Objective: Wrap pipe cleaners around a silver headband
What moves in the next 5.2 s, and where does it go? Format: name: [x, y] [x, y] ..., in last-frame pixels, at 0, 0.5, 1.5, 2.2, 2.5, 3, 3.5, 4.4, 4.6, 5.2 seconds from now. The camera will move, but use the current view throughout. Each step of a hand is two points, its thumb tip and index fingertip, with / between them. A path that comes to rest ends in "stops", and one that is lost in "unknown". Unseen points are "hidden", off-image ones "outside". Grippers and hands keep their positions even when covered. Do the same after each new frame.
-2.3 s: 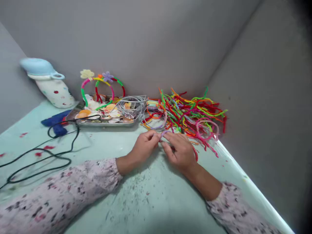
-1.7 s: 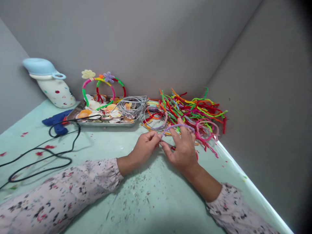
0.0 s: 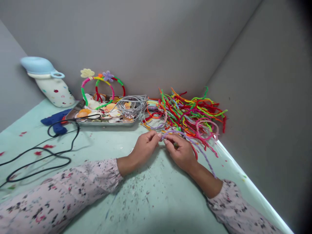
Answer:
light purple pipe cleaner: [193, 143] [192, 147] [175, 168] [166, 170] [163, 162] [164, 163] [162, 161] [163, 151] [163, 151] [164, 147]
left hand: [161, 134]/[157, 145] [161, 134]/[157, 145] [160, 133]/[156, 145] [159, 133]/[155, 144] [159, 133]/[154, 144] [162, 136]/[158, 143] [163, 139]/[161, 141] [162, 140]/[162, 142] stops

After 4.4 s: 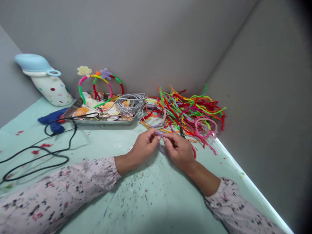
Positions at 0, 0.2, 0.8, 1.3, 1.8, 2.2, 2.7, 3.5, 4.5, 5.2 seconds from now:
light purple pipe cleaner: [161, 149] [161, 149] [162, 145] [161, 136] [161, 134] hidden hidden [166, 131] [183, 125] [184, 125]
thin silver headband: hidden hidden hidden hidden hidden hidden hidden [159, 126] [185, 115] [185, 112]
left hand: [161, 137]/[161, 140] [160, 137]/[161, 139] [162, 138]/[163, 139] [161, 137]/[162, 138] [163, 137]/[162, 142] [162, 135]/[159, 144] [162, 135]/[159, 143] [152, 124]/[155, 132] [162, 134]/[160, 144] [165, 138]/[164, 144]

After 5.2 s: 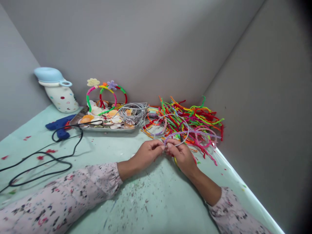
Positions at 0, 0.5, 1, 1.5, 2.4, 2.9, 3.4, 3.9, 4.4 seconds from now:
light purple pipe cleaner: [184, 135] [186, 135] [187, 136] [193, 140] [192, 140] [190, 139] [191, 138] [195, 137] [192, 130]
thin silver headband: [185, 122] [186, 120] [186, 119] [187, 118] [186, 118] [184, 118] [182, 118] [185, 120] [195, 131]
left hand: [166, 147]/[165, 152] [166, 146]/[166, 151] [165, 146]/[165, 150] [165, 144]/[167, 148] [164, 144]/[166, 146] [164, 143]/[166, 148] [164, 143]/[166, 146] [164, 143]/[166, 146] [168, 146]/[170, 152]
right hand: [168, 144]/[164, 142] [167, 144]/[163, 145] [167, 144]/[164, 145] [164, 142]/[160, 141] [165, 144]/[161, 141] [165, 143]/[164, 143] [171, 140]/[168, 138] [174, 144]/[171, 134] [177, 135]/[171, 137]

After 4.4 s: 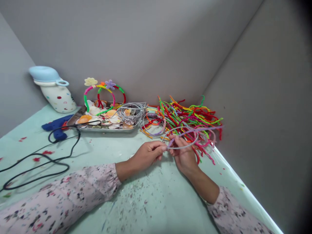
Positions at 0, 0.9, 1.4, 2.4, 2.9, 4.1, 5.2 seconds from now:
light purple pipe cleaner: [191, 131] [176, 125] [169, 115] [194, 125] [180, 117] [195, 147] [198, 154]
thin silver headband: [194, 131] [202, 170] [195, 135] [191, 145] [185, 139] [180, 140] [182, 139]
left hand: [167, 147]/[169, 153] [172, 164]/[167, 170] [167, 146]/[166, 154] [168, 149]/[164, 159] [166, 146]/[163, 154] [163, 146]/[162, 148] [162, 147]/[162, 146]
right hand: [176, 136]/[170, 137] [166, 144]/[163, 137] [170, 143]/[165, 141] [167, 143]/[167, 150] [170, 144]/[167, 140] [169, 142]/[168, 147] [170, 142]/[170, 147]

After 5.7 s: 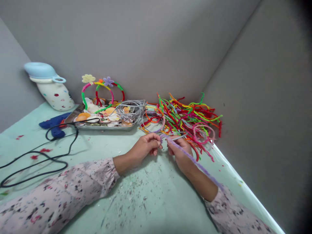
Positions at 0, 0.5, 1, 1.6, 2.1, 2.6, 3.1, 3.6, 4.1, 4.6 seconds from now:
light purple pipe cleaner: [192, 159] [196, 146] [186, 169] [194, 161] [188, 170] [185, 167] [185, 169] [189, 173] stops

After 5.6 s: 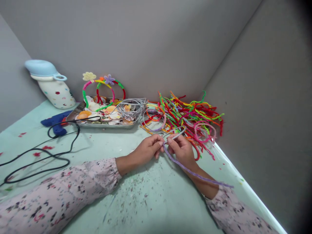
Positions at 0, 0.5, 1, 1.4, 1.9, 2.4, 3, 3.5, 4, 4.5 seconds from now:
light purple pipe cleaner: [191, 173] [192, 174] [191, 174] [192, 176] [192, 178] [191, 174] [185, 174] [186, 177] [187, 178] [183, 175]
thin silver headband: [181, 133] [181, 132] [181, 132] [181, 132] [181, 132] [184, 133] [183, 140] stops
right hand: [169, 139]/[168, 140] [168, 139]/[168, 140] [168, 139]/[168, 141] [167, 141]/[167, 141] [167, 141]/[167, 141] [172, 137]/[171, 138] [164, 143]/[164, 143] [163, 144]/[164, 144] stops

